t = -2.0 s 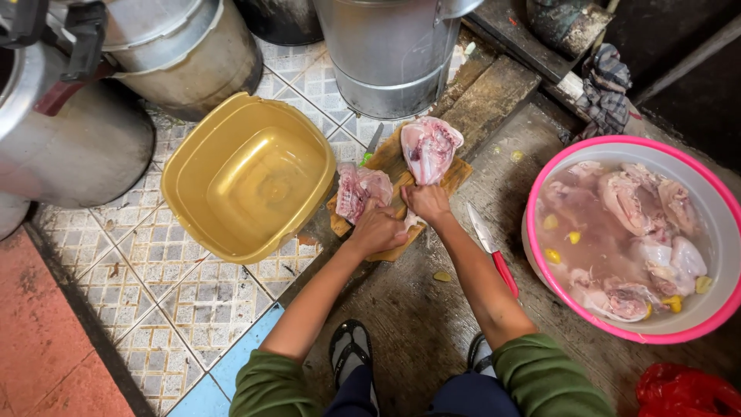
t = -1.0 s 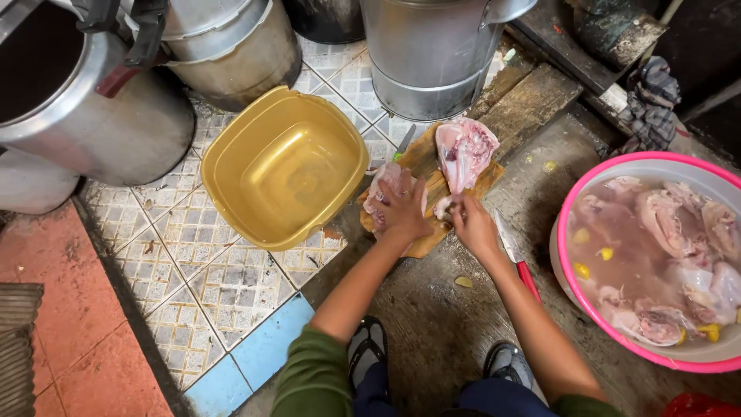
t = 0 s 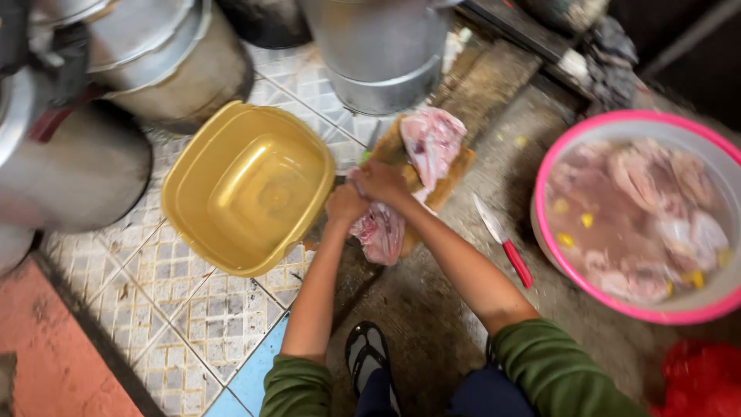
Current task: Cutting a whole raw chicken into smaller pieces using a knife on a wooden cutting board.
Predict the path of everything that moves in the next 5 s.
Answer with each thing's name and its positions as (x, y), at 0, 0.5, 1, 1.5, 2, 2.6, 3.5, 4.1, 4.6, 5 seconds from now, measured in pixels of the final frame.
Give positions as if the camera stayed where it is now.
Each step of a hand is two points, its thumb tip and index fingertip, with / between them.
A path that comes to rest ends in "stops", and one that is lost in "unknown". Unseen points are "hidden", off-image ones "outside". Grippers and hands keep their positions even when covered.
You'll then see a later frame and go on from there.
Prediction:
raw chicken half with pale skin: (377, 228) (385, 173) (396, 199) (395, 197) (392, 199) (388, 206) (383, 199) (380, 199) (381, 187) (399, 193)
red-handled knife: (504, 240) (504, 240) (504, 240) (504, 240) (495, 246) (476, 246) (399, 232) (404, 234) (441, 209) (427, 216)
left hand: (368, 198)/(357, 196) (378, 162)/(368, 139) (389, 242)/(384, 228) (379, 217)/(372, 209) (394, 229)/(382, 196) (375, 233)/(370, 222) (380, 221)/(366, 216) (379, 221)/(368, 212) (367, 181)/(369, 174) (376, 212)/(380, 208)
right hand: (350, 171)/(360, 173) (405, 155)/(399, 163) (386, 168)/(386, 153) (463, 199)/(465, 197) (500, 275)/(514, 265) (474, 272)/(480, 260) (396, 242)/(402, 240) (406, 251)/(416, 252) (431, 214)/(434, 222) (425, 221)/(426, 225)

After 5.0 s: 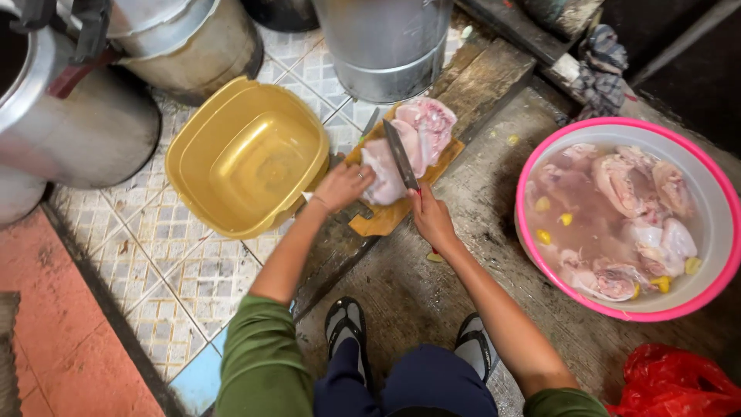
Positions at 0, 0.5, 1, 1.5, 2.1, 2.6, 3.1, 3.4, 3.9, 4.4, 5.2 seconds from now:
raw chicken half with pale skin: (389, 166) (382, 172) (383, 179) (384, 179) (377, 176) (371, 174) (377, 173) (374, 170) (373, 159) (383, 187) (391, 185)
red-handled knife: (411, 185) (355, 188) (366, 209) (381, 227) (381, 229) (374, 221) (380, 219) (379, 219) (447, 225) (404, 195) (368, 174)
left hand: (366, 182)/(370, 178) (361, 211)/(358, 198) (359, 209)/(354, 204) (356, 212)/(352, 207) (352, 204)/(349, 199) (351, 202)/(352, 202) (350, 197)/(353, 200) (346, 193)/(349, 196) (364, 155)/(368, 145) (362, 188)/(360, 184) (363, 199)/(360, 196)
right hand: (410, 191)/(411, 196) (368, 197)/(373, 197) (378, 221)/(384, 225) (396, 238)/(396, 244) (389, 244)/(394, 248) (377, 231)/(382, 232) (383, 226)/(390, 230) (381, 229)/(388, 234) (445, 231)/(446, 242) (399, 208)/(404, 210) (372, 183)/(377, 187)

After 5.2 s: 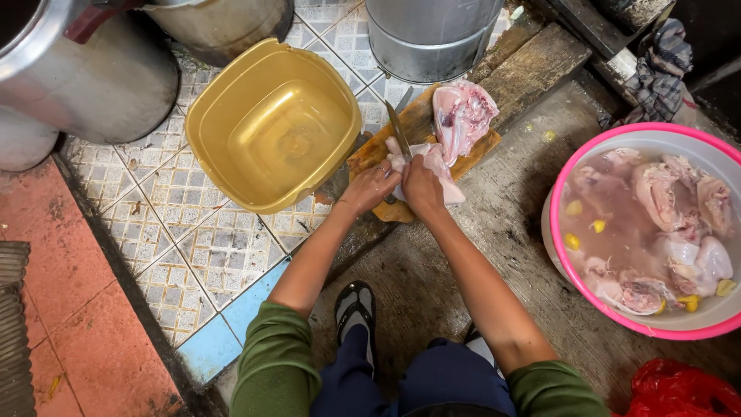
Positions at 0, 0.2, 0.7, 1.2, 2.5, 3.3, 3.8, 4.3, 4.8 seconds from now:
raw chicken half with pale skin: (426, 169) (425, 168) (413, 178) (420, 176) (420, 156) (424, 160) (412, 167) (406, 169) (425, 146)
red-handled knife: (408, 156) (409, 169) (446, 227) hidden (430, 123) (430, 123) (417, 122) (446, 113) (469, 175)
left hand: (394, 181)/(392, 178) (393, 179)/(392, 174) (382, 183)/(377, 180) (387, 177)/(380, 159) (385, 159)/(386, 160) (401, 174)/(394, 174) (386, 160)/(392, 155) (386, 154)/(374, 156) (435, 158)/(423, 160)
right hand: (407, 165)/(411, 170) (409, 181)/(413, 184) (444, 240)/(447, 245) (448, 151)/(457, 146) (396, 188)/(408, 146) (401, 183)/(417, 157) (421, 161)/(420, 138) (453, 133)/(461, 118) (464, 198)/(472, 186)

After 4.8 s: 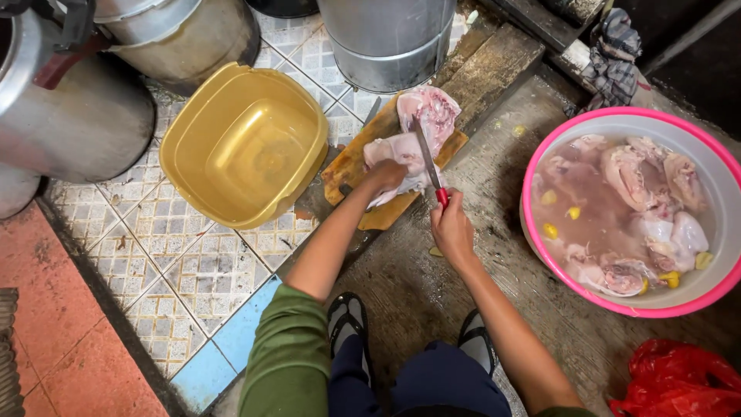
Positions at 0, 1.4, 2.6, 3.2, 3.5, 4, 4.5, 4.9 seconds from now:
raw chicken half with pale skin: (397, 162) (394, 170) (369, 174) (376, 182) (374, 171) (408, 178) (403, 179) (398, 178)
red-handled knife: (437, 184) (431, 173) (381, 203) (394, 224) (450, 251) (442, 204) (440, 206) (422, 191)
left hand: (407, 172)/(398, 176) (390, 174)/(388, 182) (341, 194)/(346, 200) (349, 201)/(354, 208) (355, 177)/(357, 186) (406, 174)/(395, 173) (401, 181)/(392, 181) (391, 185)/(381, 181)
right hand: (436, 207)/(443, 195) (426, 188)/(439, 191) (385, 216)/(403, 215) (405, 236)/(415, 237) (452, 263)/(473, 268) (435, 216)/(438, 210) (437, 216)/(441, 223) (417, 201)/(424, 207)

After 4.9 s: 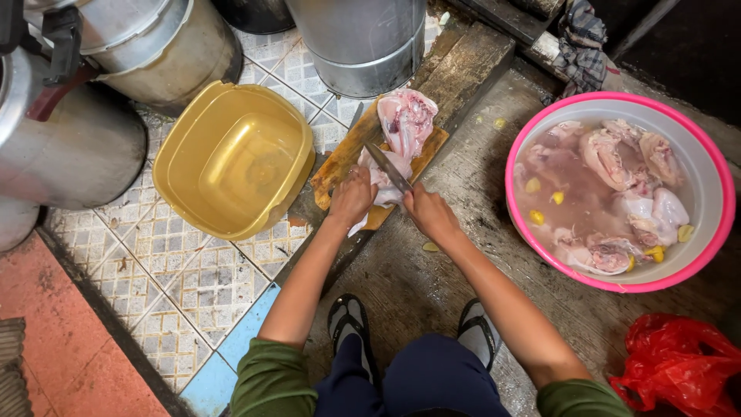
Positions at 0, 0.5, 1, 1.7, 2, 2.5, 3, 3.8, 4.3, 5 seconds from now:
raw chicken half with pale skin: (382, 177) (373, 174) (367, 175) (366, 174) (361, 189) (360, 180) (364, 177) (361, 154) (358, 162) (375, 153)
red-handled knife: (405, 188) (400, 208) (392, 207) (395, 216) (389, 204) (371, 206) (405, 241) (371, 189) (364, 201) (423, 181)
left hand: (375, 184)/(365, 181) (363, 205)/(354, 193) (361, 208)/(350, 196) (362, 204)/(351, 198) (353, 225)/(345, 215) (354, 216)/(346, 213) (364, 195)/(356, 194) (365, 168)/(356, 171) (359, 158)/(349, 163) (359, 132)/(367, 133)
right hand: (402, 199)/(410, 204) (402, 217)/(412, 220) (392, 215)/(401, 219) (394, 229)/(403, 232) (391, 215)/(400, 219) (370, 214)/(378, 217) (403, 252)/(407, 258) (371, 191)/(364, 190) (361, 206)/(354, 215) (419, 189)/(417, 199)

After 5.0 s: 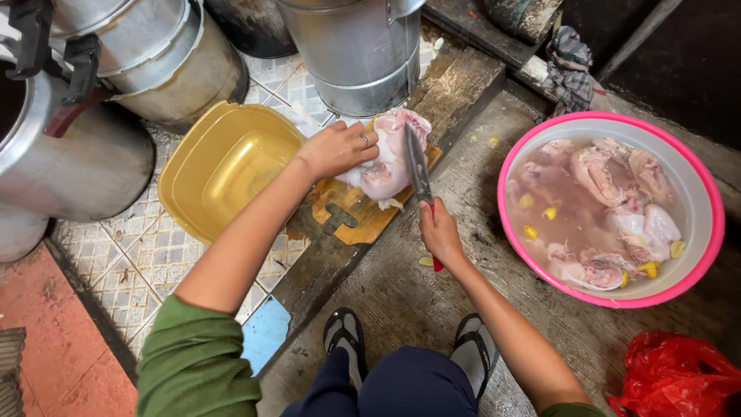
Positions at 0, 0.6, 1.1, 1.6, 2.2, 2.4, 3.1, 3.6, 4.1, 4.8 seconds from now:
raw chicken half with pale skin: (380, 169) (366, 200) (367, 204) (370, 211) (362, 205) (369, 200) (384, 166) (382, 187) (364, 185) (374, 200)
red-handled knife: (425, 197) (385, 221) (358, 208) (343, 200) (376, 246) (405, 230) (382, 186) (377, 214) (356, 202) (476, 249)
raw chicken wing: hidden hidden hidden hidden hidden hidden hidden (318, 160) (369, 127) (264, 195)
left hand: (365, 149)/(372, 151) (340, 197)/(346, 195) (349, 206)/(344, 210) (334, 209)/(327, 200) (331, 212)/(326, 205) (350, 192)/(346, 186) (380, 159)/(374, 152) (376, 157)/(370, 152) (379, 131)/(372, 125) (345, 192)/(357, 156)
right hand: (421, 204)/(420, 214) (384, 227)/(391, 232) (355, 216)/(365, 218) (338, 207)/(349, 212) (375, 256)/(385, 256) (401, 246)/(409, 247) (377, 192)/(379, 200) (375, 215)/(372, 231) (348, 189)/(350, 202) (473, 246)/(470, 261)

